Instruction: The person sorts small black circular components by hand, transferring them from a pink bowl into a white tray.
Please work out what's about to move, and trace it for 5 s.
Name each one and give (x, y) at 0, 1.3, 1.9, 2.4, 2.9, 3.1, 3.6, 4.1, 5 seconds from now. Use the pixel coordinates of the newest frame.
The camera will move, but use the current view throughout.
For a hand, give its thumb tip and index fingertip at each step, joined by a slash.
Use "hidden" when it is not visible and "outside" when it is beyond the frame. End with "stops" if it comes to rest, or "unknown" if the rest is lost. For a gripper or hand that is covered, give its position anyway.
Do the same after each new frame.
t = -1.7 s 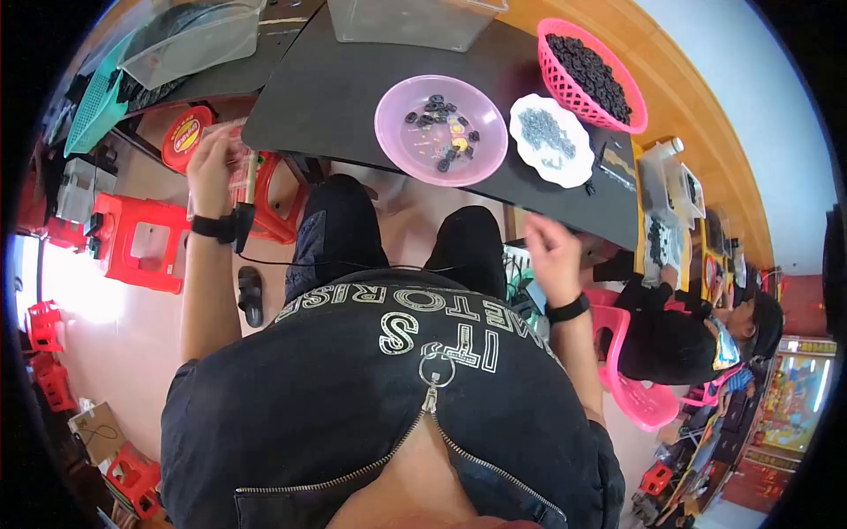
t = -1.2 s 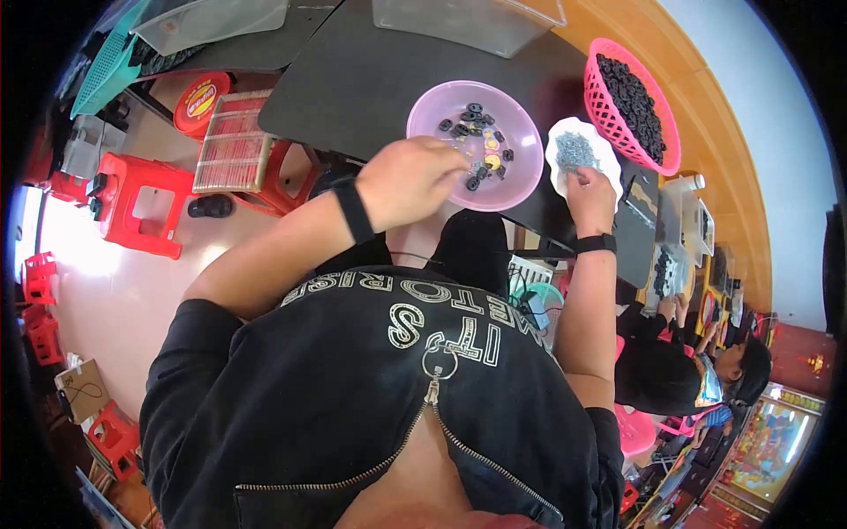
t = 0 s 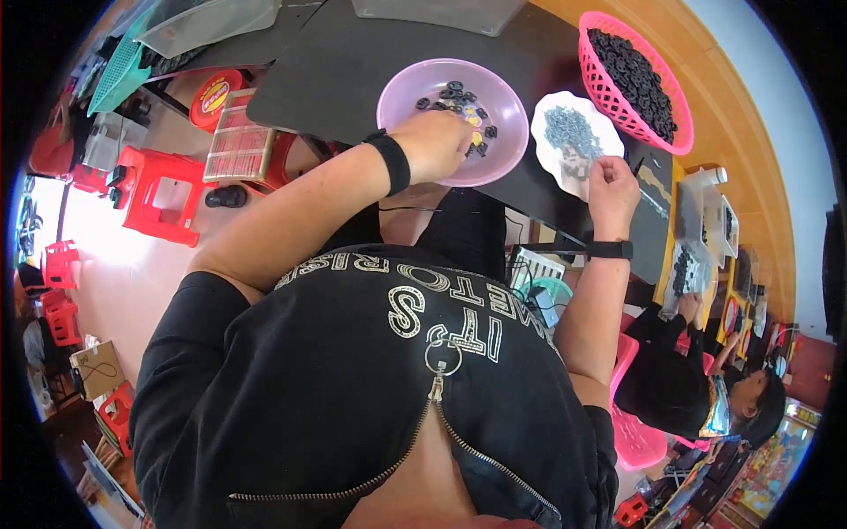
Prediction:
small black plastic insert: hidden hidden (458, 192) (459, 198) (455, 206) (459, 192) (467, 184) (522, 159) (503, 173)
left hand: (458, 152)/(457, 149) (429, 143)/(439, 139) (452, 196)/(463, 183) (455, 204)/(464, 188) (455, 218)/(462, 202) (459, 203)/(464, 191) (461, 187)/(463, 187) (426, 96)/(429, 83) (449, 146)/(463, 146)
right hand: (597, 164)/(598, 164) (585, 158)/(583, 159) (488, 195)/(484, 184) (473, 201)/(470, 197) (463, 209)/(467, 214) (468, 200)/(467, 196) (472, 195)/(471, 186) (527, 166)/(523, 163) (516, 175)/(512, 172)

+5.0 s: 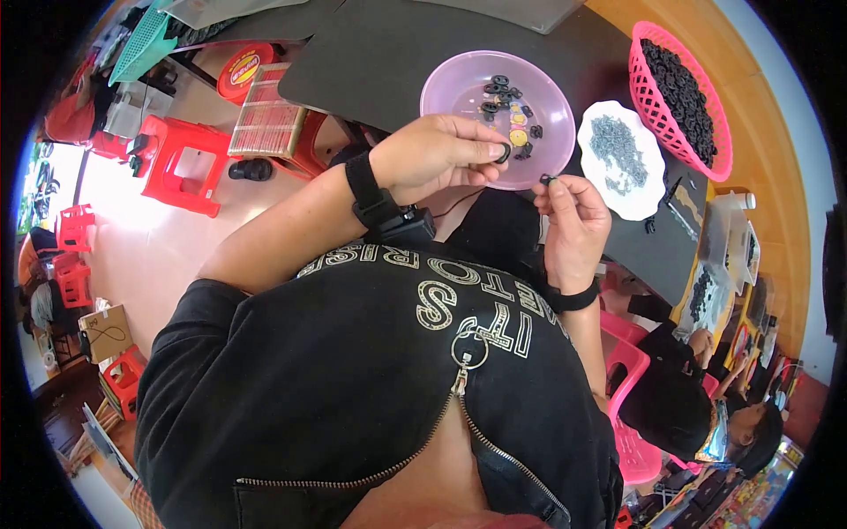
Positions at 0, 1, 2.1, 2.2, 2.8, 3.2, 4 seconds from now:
small black plastic insert: (547, 180) (506, 200) (511, 202) stops
black oval plastic shell: (502, 152) (513, 175) (516, 188) (516, 187) (516, 188) (516, 188) (523, 199)
left hand: (495, 146)/(508, 146) (499, 183)/(517, 172) (505, 187)/(517, 181) (506, 187)/(517, 181) (507, 188)/(519, 184) (506, 186)/(516, 180) (510, 190)/(506, 194)
right hand: (559, 183)/(555, 180) (518, 201)/(515, 201) (522, 199)/(524, 193) (523, 198)/(525, 192) (522, 200)/(528, 192) (520, 204)/(528, 189) (506, 217)/(522, 185)

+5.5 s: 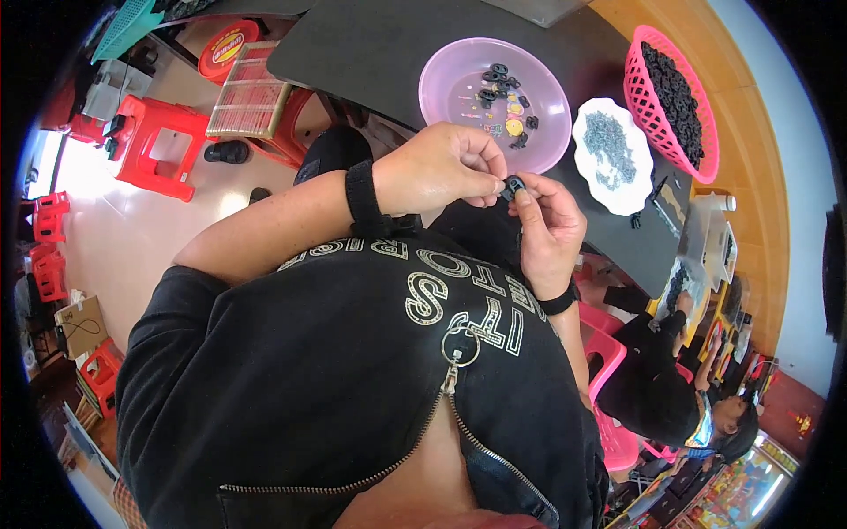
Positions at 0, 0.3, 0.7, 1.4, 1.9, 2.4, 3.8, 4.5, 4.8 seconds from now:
left hand: (501, 185)/(500, 183) (502, 190)/(502, 181) (501, 191)/(506, 180) (501, 184)/(505, 174) (509, 174)/(504, 181) (515, 175)/(510, 186) (494, 158)/(502, 152) (490, 148)/(501, 135) (487, 146)/(495, 136)
right hand: (519, 194)/(518, 175) (519, 193)/(517, 176) (520, 195)/(516, 178) (499, 196)/(516, 166) (500, 199)/(516, 165) (504, 195)/(522, 170) (620, 163)/(633, 153) (607, 172)/(611, 167) (608, 158)/(606, 158)

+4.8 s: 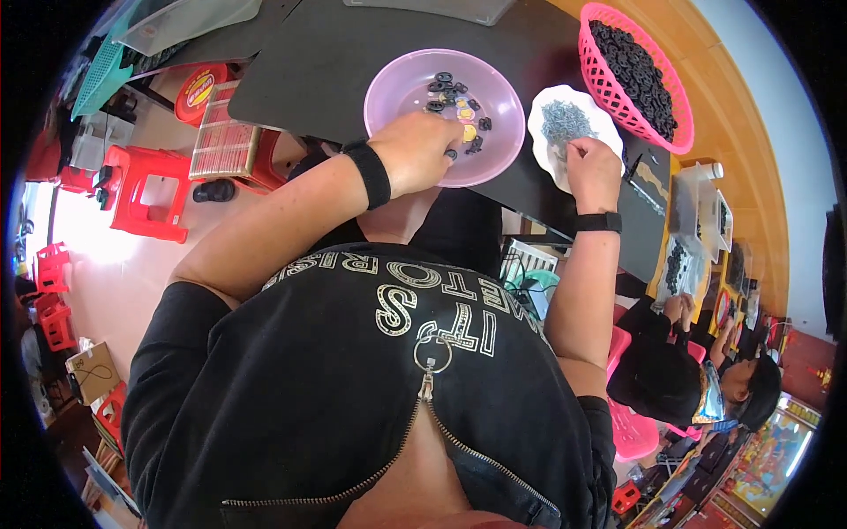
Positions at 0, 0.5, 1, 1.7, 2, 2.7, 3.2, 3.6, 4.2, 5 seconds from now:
black oval plastic shell: (451, 155) (447, 132) (439, 146) stops
black oval plastic shell: hidden hidden hidden hidden hidden (429, 106) (435, 119) hidden hidden (406, 116)
small black plastic insert: hidden hidden hidden hidden hidden (436, 134) (436, 134) (436, 134) (452, 159) (478, 198)
left hand: (444, 156)/(451, 144) (441, 136)/(455, 122) (423, 116)/(435, 98) (428, 124)/(436, 112) (428, 125)/(440, 113) (425, 104)/(437, 96) (426, 114)/(438, 107) (424, 115)/(435, 105) (442, 135)/(445, 128) (470, 203)/(482, 191)
right hand: (574, 145)/(572, 146) (570, 141)/(570, 143) (566, 145)/(565, 141) (580, 149)/(583, 147) (588, 152)/(588, 146) (569, 152)/(570, 149) (579, 150)/(577, 139) (585, 169)/(584, 159) (565, 195)/(560, 185) (515, 203)/(508, 194)

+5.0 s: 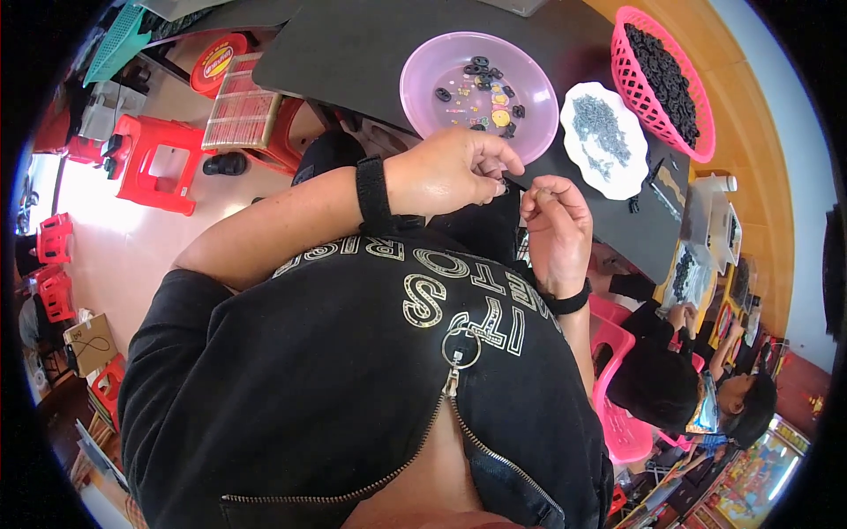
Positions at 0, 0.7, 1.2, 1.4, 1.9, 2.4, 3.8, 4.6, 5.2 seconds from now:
black oval plastic shell: (443, 94) (443, 94) (443, 94) (443, 94) (443, 94) (443, 94) hidden (525, 187) (517, 184)
small black plastic insert: (510, 184) (512, 187) (508, 193) (511, 189) (508, 192) (511, 174) (539, 181) (542, 186) (527, 186)
left hand: (502, 187)/(514, 177) (501, 189)/(513, 176) (500, 193)/(513, 176) (506, 190)/(514, 178) (506, 191)/(513, 183) (508, 163)/(511, 161) (487, 117)/(498, 101) (521, 173)/(530, 169) (516, 194)/(529, 182)
right hand: (545, 192)/(539, 182) (528, 192)/(524, 184) (518, 192)/(513, 189) (520, 190)/(515, 192) (514, 188)/(512, 200) (512, 188)/(511, 180) (546, 187)/(549, 184) (546, 190)/(555, 183) (526, 193)/(536, 182)

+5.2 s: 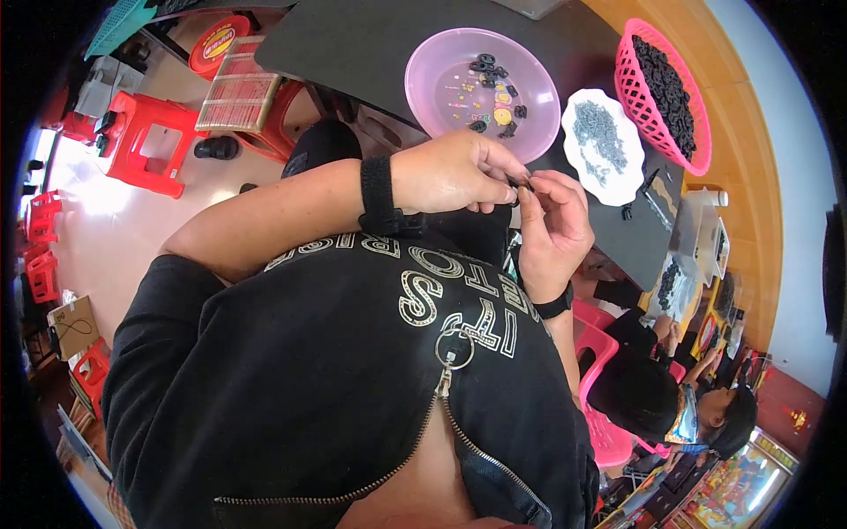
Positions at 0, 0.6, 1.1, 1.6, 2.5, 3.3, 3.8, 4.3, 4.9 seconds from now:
black oval plastic shell: (516, 183) (522, 183) (517, 181) (516, 165) (519, 166) (515, 171) (515, 173) stops
left hand: (516, 192)/(528, 181) (514, 175)/(519, 177) (518, 176)/(515, 180) (515, 153)/(518, 156) (517, 163)/(524, 158) (519, 156)/(525, 162) (519, 157)/(524, 165) (514, 174)/(523, 178) (515, 169)/(520, 170)
right hand: (524, 191)/(536, 181) (518, 195)/(542, 180) (513, 195)/(531, 179) (537, 188)/(531, 185) (532, 185)/(526, 185) (535, 189)/(528, 189) (530, 190)/(525, 190) (527, 189)/(520, 190) (524, 191)/(516, 189)

